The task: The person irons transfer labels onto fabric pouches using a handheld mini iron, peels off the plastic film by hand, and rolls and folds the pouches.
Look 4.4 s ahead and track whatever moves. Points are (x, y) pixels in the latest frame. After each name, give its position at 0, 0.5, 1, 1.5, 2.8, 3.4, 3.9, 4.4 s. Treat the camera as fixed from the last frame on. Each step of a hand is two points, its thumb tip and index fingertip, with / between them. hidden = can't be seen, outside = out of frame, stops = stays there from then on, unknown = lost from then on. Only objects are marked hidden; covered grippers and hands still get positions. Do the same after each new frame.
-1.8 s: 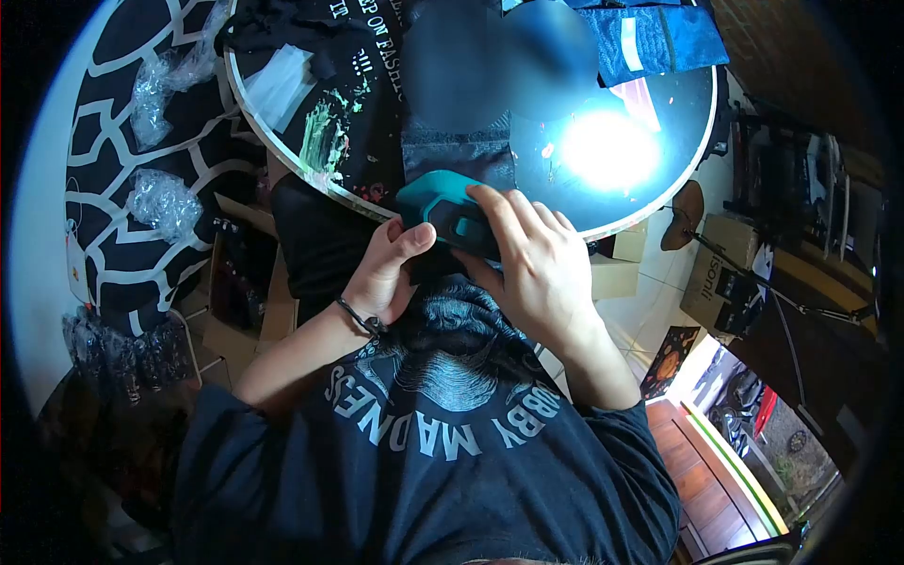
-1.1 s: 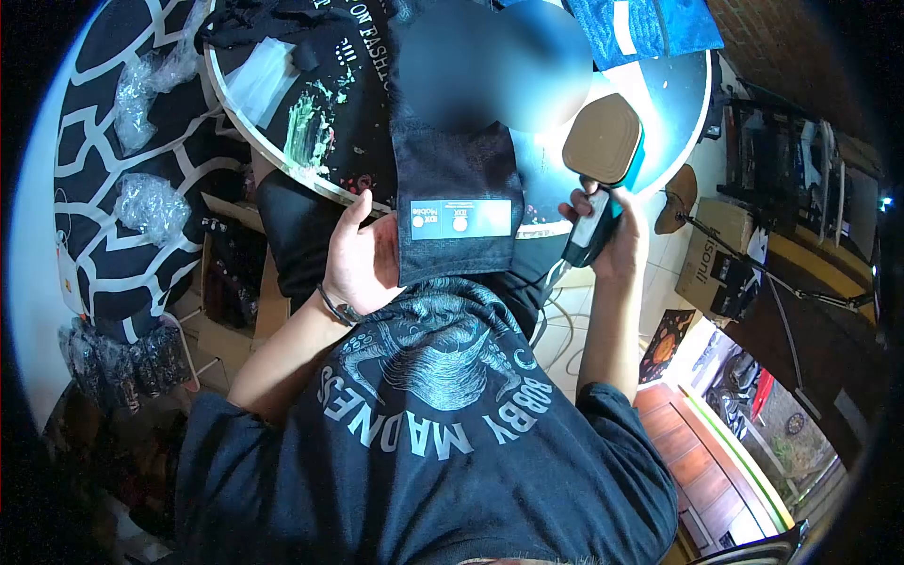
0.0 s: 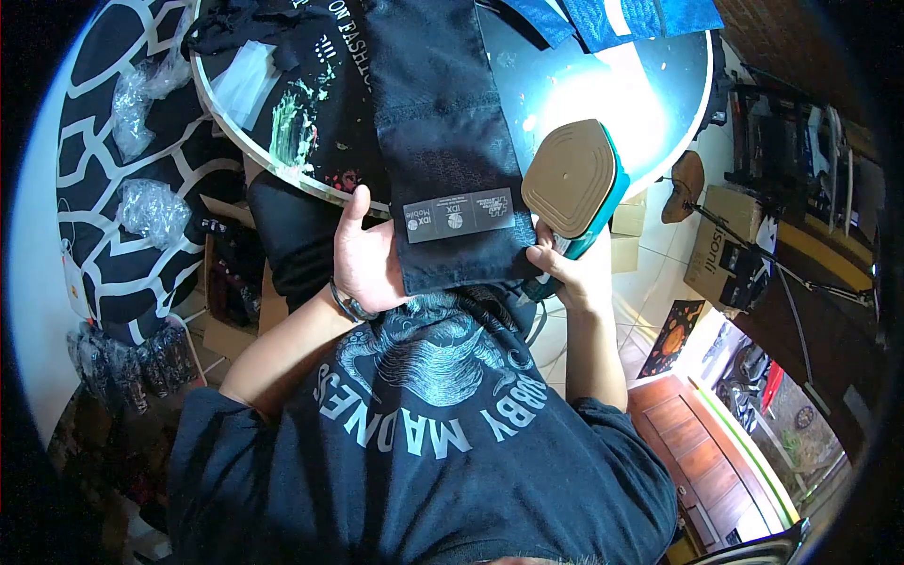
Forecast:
teal handheld mini iron: (573, 198) (576, 209) (573, 201) (465, 215) (456, 212) (473, 206) (455, 211) (454, 216)
black fabric pouch: (445, 141) (445, 140) (439, 141) (430, 131) hidden (427, 124) stops
left hand: (340, 182)/(454, 197) (384, 187)/(458, 204) (373, 187)/(440, 194) (340, 170)/(446, 190) unknown
right hand: (531, 251)/(547, 215) (527, 257)/(550, 222) (567, 237)/(601, 186) (487, 254)/(492, 181) (477, 247)/(478, 186) (492, 242)/(501, 179) (476, 248)/(478, 185) (475, 251)/(475, 188)

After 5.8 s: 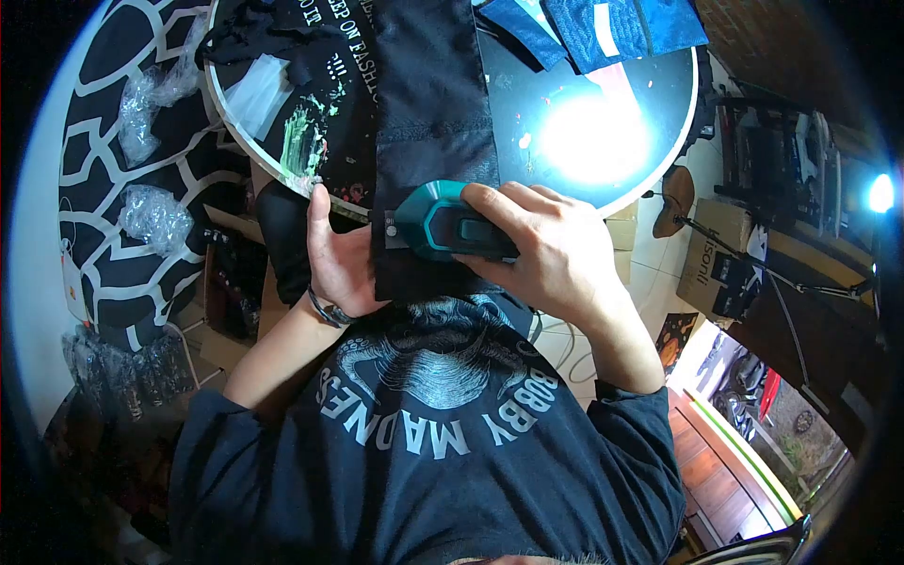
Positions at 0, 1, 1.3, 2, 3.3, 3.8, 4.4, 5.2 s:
teal handheld mini iron: (452, 223) (488, 231) (487, 232) (474, 218) (432, 199) (429, 199) stops
black fabric pouch: (434, 138) (438, 143) (435, 146) (430, 128) (435, 105) stops
left hand: (308, 189)/(433, 200) (315, 186)/(439, 203) (317, 189)/(436, 201) (314, 171)/(430, 185) (316, 154)/(430, 181) (305, 151)/(425, 182) stops
right hand: (473, 256)/(473, 198) (503, 262)/(513, 207) (502, 263)/(511, 207) (496, 252)/(509, 199) (447, 232)/(465, 183) (444, 231)/(463, 182) (441, 232)/(453, 179) (444, 230)/(456, 177)

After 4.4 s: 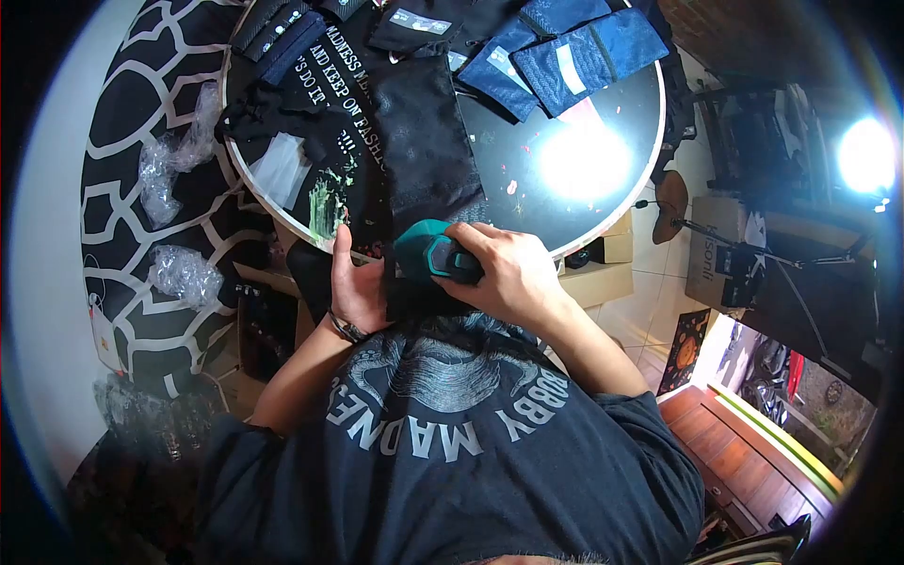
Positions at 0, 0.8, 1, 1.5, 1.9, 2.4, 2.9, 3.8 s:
teal handheld mini iron: (434, 253) (434, 251) (434, 250) (603, 157) stops
black fabric pouch: (429, 172) (431, 173) (430, 171) (424, 179) (424, 178) (422, 170) (427, 168) (576, 61)
orange rectangular pad: hidden hidden hidden hidden hidden (371, 282) (303, 254) (297, 170)
left hand: (333, 226)/(432, 241) (334, 226)/(433, 241) (336, 225)/(432, 238) (360, 231)/(426, 247) (375, 250)/(411, 258) (358, 270)/(376, 264) (289, 255)/(282, 244) (481, 132)/(489, 104)
right hand: (448, 279)/(452, 239) (450, 277)/(454, 237) (451, 277)/(456, 238) (613, 148)/(618, 151) (619, 142)/(623, 145) (567, 122)/(585, 110) (429, 91)/(437, 67) (653, 2)/outside

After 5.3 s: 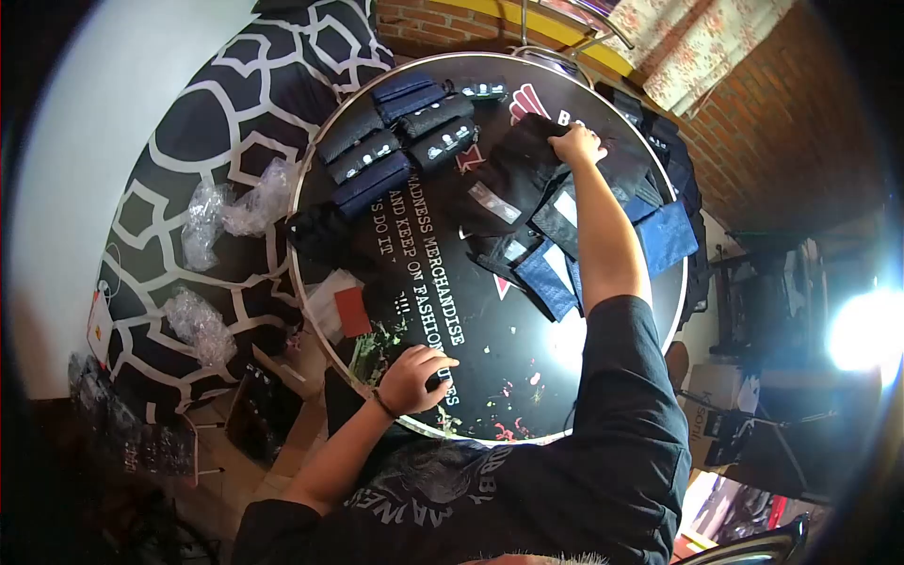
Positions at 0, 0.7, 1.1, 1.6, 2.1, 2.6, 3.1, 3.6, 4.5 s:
black fabric pouch: (514, 177) (537, 238) (498, 368) (462, 326) stops
translucent plastic transfer film: (494, 202) (475, 301) (490, 433) (467, 372) (467, 374) (468, 371) (469, 371) (470, 369) (483, 367)
left hand: (449, 381)/(456, 364) (423, 343)/(375, 266) (447, 440)/(461, 389) (421, 407)/(406, 363) (434, 390)/(424, 384) (436, 383)/(428, 373) (435, 376)/(427, 360) (434, 376)/(428, 365) (435, 376)/(435, 364)
right hand: (549, 140)/(572, 128) (594, 230)/(612, 205) (548, 292)/(550, 278) (500, 328)/(514, 305) (466, 399)/(469, 388) (448, 390)/(461, 376) (445, 385)/(452, 378) (458, 376)/(462, 375) (496, 369)/(496, 371)

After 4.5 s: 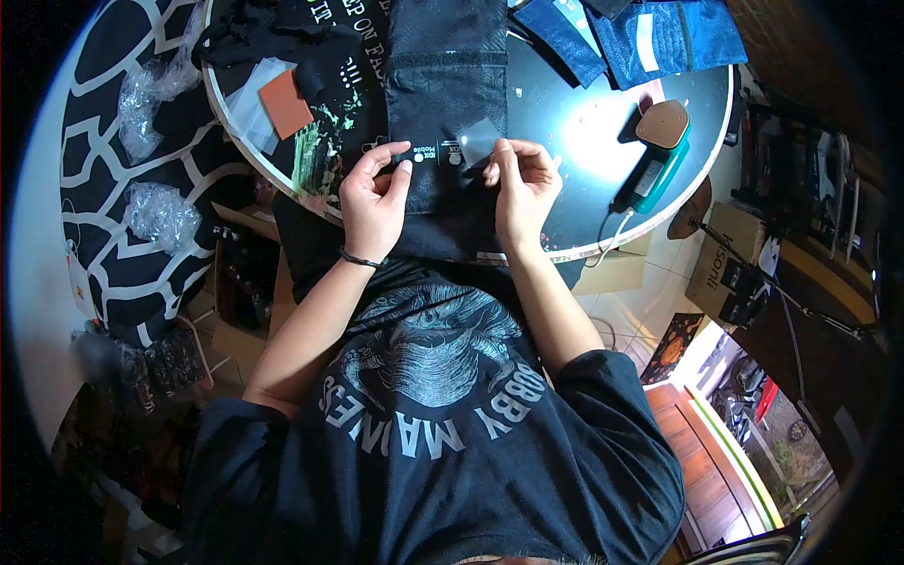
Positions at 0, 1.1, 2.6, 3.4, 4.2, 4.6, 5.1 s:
black fabric pouch: (446, 103) (430, 91) (536, 0) (461, 109) (465, 152) (470, 175) (492, 300)
translucent plastic transfer film: (479, 141) (375, 171) hidden hidden hidden hidden hidden
left hand: (408, 164)/(407, 146) (323, 177)/(367, 201) (415, 127)/(443, 107) (413, 45)/(386, 13) (412, 197)/(454, 153) (417, 196)/(450, 121) (434, 143)/(446, 82)
right hand: (499, 143)/(499, 147) (410, 245)/(395, 232) (593, 184)/(580, 144) (496, 19)/outside (549, 224)/(535, 204) (564, 257)/(555, 219) (664, 481)/(664, 468)

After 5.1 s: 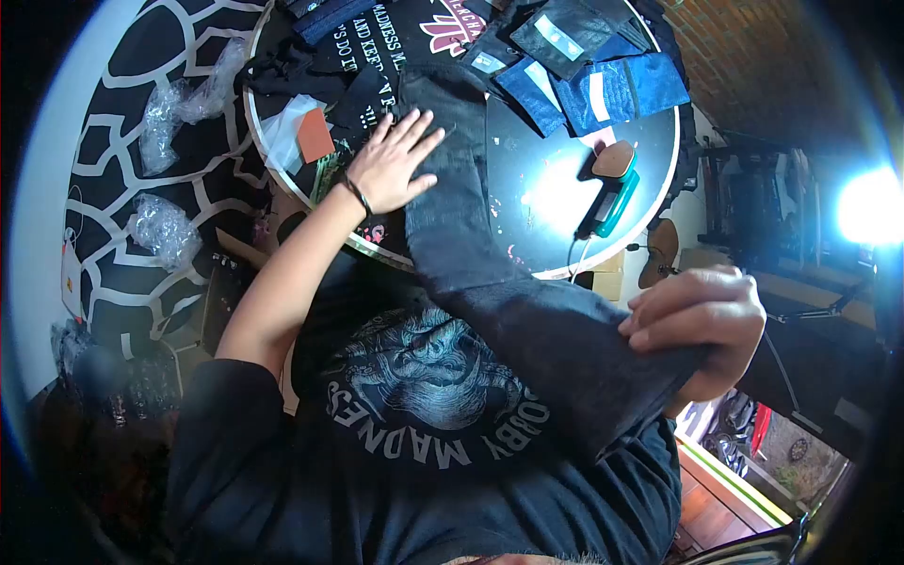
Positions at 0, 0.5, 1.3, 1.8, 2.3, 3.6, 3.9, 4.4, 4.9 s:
black fabric pouch: (480, 268) (454, 166) (450, 166) (447, 140) (445, 142) (440, 149) (440, 148) (439, 139) (439, 148)
left hand: (431, 176)/(443, 128) (407, 188)/(444, 203) (415, 274)/(432, 244) (413, 196)/(413, 179) (413, 232)/(425, 214) (414, 228)/(423, 206) (413, 226)/(423, 199) (419, 200)/(416, 181) (419, 198)/(416, 178)
right hand: (654, 365)/(643, 324) (544, 235)/(532, 207) (476, 281)/(470, 241) (474, 193)/(486, 168) (476, 237)/(466, 213) (460, 241)/(450, 215) (460, 231)/(451, 200) (449, 152)/(453, 143) (427, 137)/(428, 131)

